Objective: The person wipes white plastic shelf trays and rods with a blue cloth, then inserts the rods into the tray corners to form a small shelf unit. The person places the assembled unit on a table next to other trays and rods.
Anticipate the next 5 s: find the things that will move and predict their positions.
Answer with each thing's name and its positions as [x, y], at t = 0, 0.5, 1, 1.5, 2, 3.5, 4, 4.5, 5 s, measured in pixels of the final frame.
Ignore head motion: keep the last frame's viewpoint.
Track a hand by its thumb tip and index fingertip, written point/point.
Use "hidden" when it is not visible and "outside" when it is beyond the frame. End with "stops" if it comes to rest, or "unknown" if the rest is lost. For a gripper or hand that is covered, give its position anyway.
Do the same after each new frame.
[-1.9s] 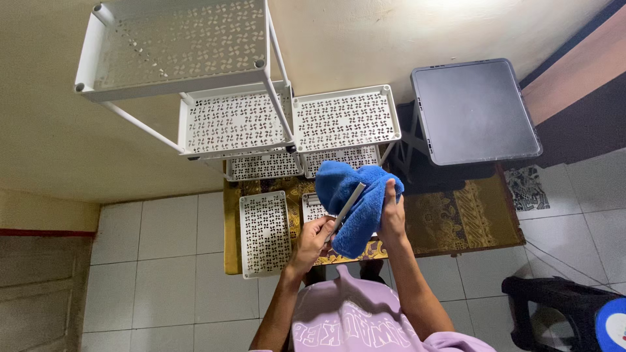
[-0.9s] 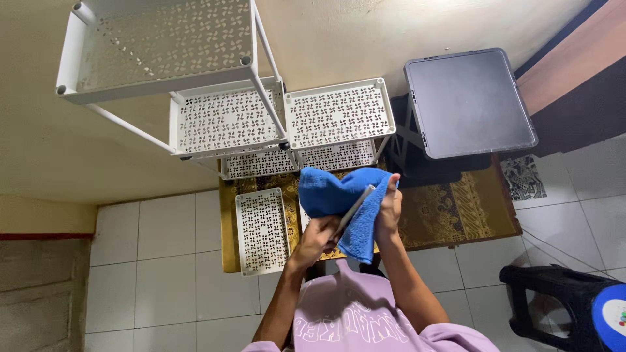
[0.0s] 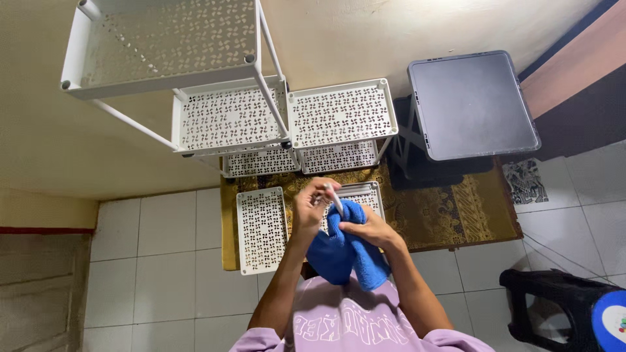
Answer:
blue cloth: [344, 249] [340, 223] [360, 216] [356, 207] [388, 220] [427, 240] [424, 243] [379, 208] [363, 200]
white plastic rod: [337, 203] [339, 187] [368, 187] [359, 196] [325, 160] [347, 108] stops
white plastic rod: hidden hidden hidden hidden hidden [352, 193] [354, 201] [366, 191] [348, 220]
left hand: [333, 188]/[337, 187] [293, 186]/[297, 185] [342, 221]/[345, 223] [337, 235]/[340, 240] [304, 201]/[306, 202] [347, 195]/[349, 189] [345, 203]/[347, 197] [353, 204]/[356, 201] [343, 219]/[352, 228]
right hand: [339, 227]/[338, 218] [362, 209]/[358, 192] [387, 185]/[365, 185] [379, 176]/[374, 172] [410, 185]/[391, 184] [439, 221]/[424, 216] [430, 224]/[417, 219] [386, 193]/[377, 188] [376, 176]/[369, 181]

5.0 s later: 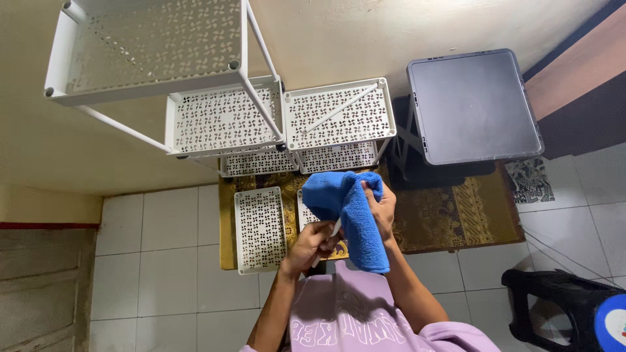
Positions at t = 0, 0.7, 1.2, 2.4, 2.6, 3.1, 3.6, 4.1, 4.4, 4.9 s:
blue cloth: [352, 207] [344, 201] [340, 209] [330, 222] [342, 199] [367, 210] [377, 203] [410, 222] [431, 238] [408, 236]
white plastic rod: [337, 227] [337, 215] [344, 208] [352, 198] [359, 190] [341, 194] [358, 199] [352, 115] [351, 111] [343, 109]
left hand: [333, 225]/[342, 234] [328, 224]/[334, 224] [330, 223]/[335, 224] [318, 208]/[315, 202] [329, 218]/[325, 213] [313, 217]/[313, 214] [324, 215]/[325, 211] [331, 134]/[328, 127] [328, 130]/[327, 125] [391, 190]/[391, 178]
right hand: [365, 183]/[358, 187] [371, 178]/[353, 188] [351, 194]/[344, 198] [358, 198]/[348, 192] [359, 190]/[352, 189] [408, 180]/[388, 187] [420, 177]/[395, 180] [436, 202]/[413, 206] [442, 209]/[419, 210] [425, 218]/[405, 216]

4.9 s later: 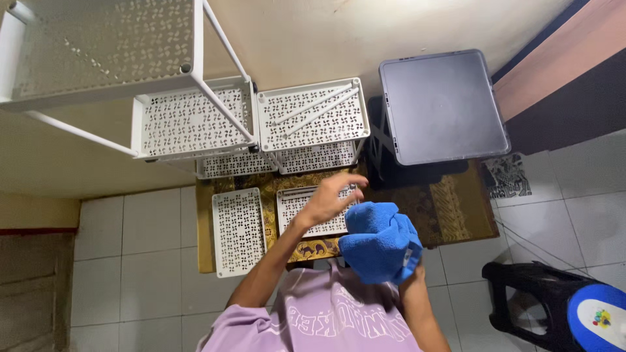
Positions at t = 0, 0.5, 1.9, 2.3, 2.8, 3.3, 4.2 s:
blue cloth: [379, 242] [346, 262] [314, 211] [310, 219] [317, 225] [324, 222] [323, 260]
white plastic rod: hidden [308, 196] [301, 226] [294, 231] [290, 214] [299, 206] [295, 208]
left hand: [358, 197]/[360, 185] [344, 226]/[344, 219] [296, 228]/[298, 227] [289, 237]/[294, 239] [273, 230]/[282, 242] [283, 224]/[293, 233] [279, 190]/[287, 187]
right hand: [396, 224]/[377, 222] [359, 258]/[352, 239] [321, 208]/[325, 201] [324, 196]/[313, 200] [331, 200]/[324, 186] [341, 195]/[327, 187] [312, 254]/[305, 244]

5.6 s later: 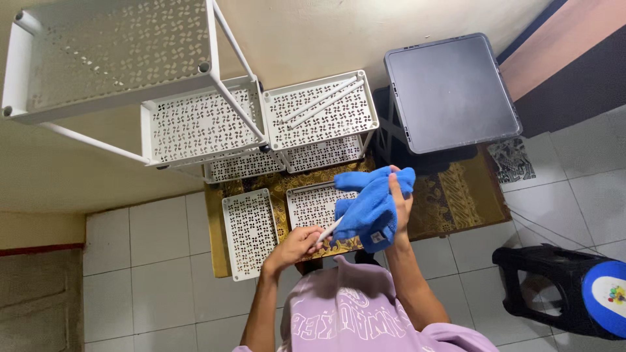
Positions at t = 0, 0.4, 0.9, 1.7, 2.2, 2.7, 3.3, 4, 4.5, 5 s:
blue cloth: [372, 205] [388, 216] [401, 234] [416, 239] [420, 238] [399, 232] [342, 195] [345, 194] [309, 246] [345, 207]
white plastic rod: [342, 221] [328, 135] [330, 113] [324, 113] stops
white plastic rod: [313, 186] [313, 186] [313, 186] [313, 186] [327, 181] [330, 190] [300, 226] [283, 209] [277, 208] [268, 209]
left hand: [322, 235]/[331, 242] [302, 168]/[302, 164] [295, 127]/[296, 124] [343, 187]/[347, 175] [336, 190]/[340, 176] [339, 184]/[338, 180] [330, 204]/[327, 202] [296, 204]/[302, 203] [294, 199]/[292, 189] [237, 184]/[241, 183]
right hand: [395, 175]/[391, 166] [396, 194]/[384, 188] [401, 210]/[386, 206] [416, 212]/[399, 206] [425, 215]/[405, 209] [416, 207]/[395, 203] [345, 189]/[347, 183] [365, 175]/[353, 173] [300, 227]/[298, 220] [352, 189]/[345, 189]

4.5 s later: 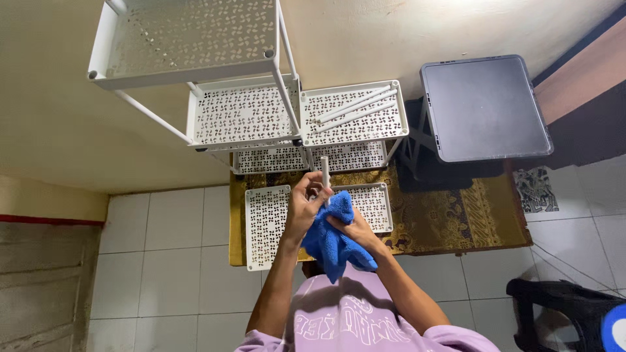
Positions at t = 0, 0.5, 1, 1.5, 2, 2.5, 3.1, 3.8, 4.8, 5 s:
blue cloth: [335, 238] [375, 203] [354, 203] [359, 209] [368, 203] [370, 201] [386, 221] [444, 240] [441, 224] [438, 217]
white plastic rod: [326, 186] [320, 186] [379, 175] [374, 183] [361, 201] [355, 209] [362, 208] [375, 123] [362, 134] [362, 134]
left hand: [332, 187]/[330, 178] [279, 166]/[282, 166] [340, 204]/[336, 197] [338, 220]/[346, 234] [331, 235]/[333, 253] [327, 229]/[327, 232] [341, 218]/[345, 212] [353, 127]/[359, 121] [373, 206]/[376, 199] [367, 226]/[368, 213]
right hand: [328, 218]/[326, 212] [385, 186]/[376, 186] [365, 187]/[357, 188] [369, 182]/[361, 183] [384, 174]/[371, 181] [391, 171]/[390, 175] [410, 189]/[391, 192] [465, 215]/[446, 214] [470, 204]/[450, 202] [465, 193]/[445, 195]

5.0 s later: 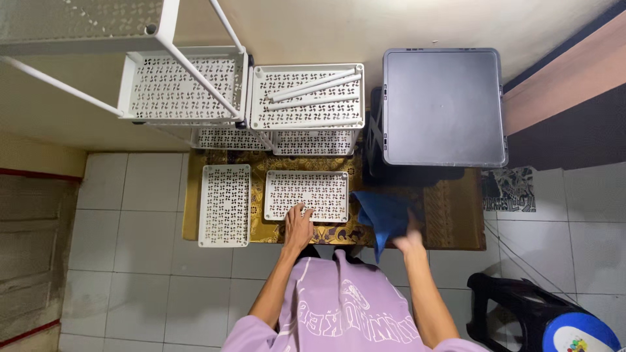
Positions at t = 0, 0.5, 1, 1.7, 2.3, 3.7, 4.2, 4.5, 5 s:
blue cloth: [385, 219] [380, 225] [380, 225] [381, 223] [284, 219] [273, 226] [295, 203] [276, 205] [286, 209]
left hand: [309, 222]/[312, 209] [277, 202]/[265, 188] [265, 192]/[253, 180] [239, 196]/[241, 179] [228, 200]/[239, 169] [219, 180]/[232, 154] [217, 181]/[227, 158] [229, 188]/[240, 163] [228, 196]/[234, 164]
right hand: [408, 199]/[391, 198] [381, 212]/[380, 207] [323, 209]/[332, 192] [348, 227]/[372, 203] [280, 201]/[297, 178] [236, 229]/[229, 215] [288, 176]/[294, 172] [242, 200]/[237, 178] [256, 201]/[249, 187]

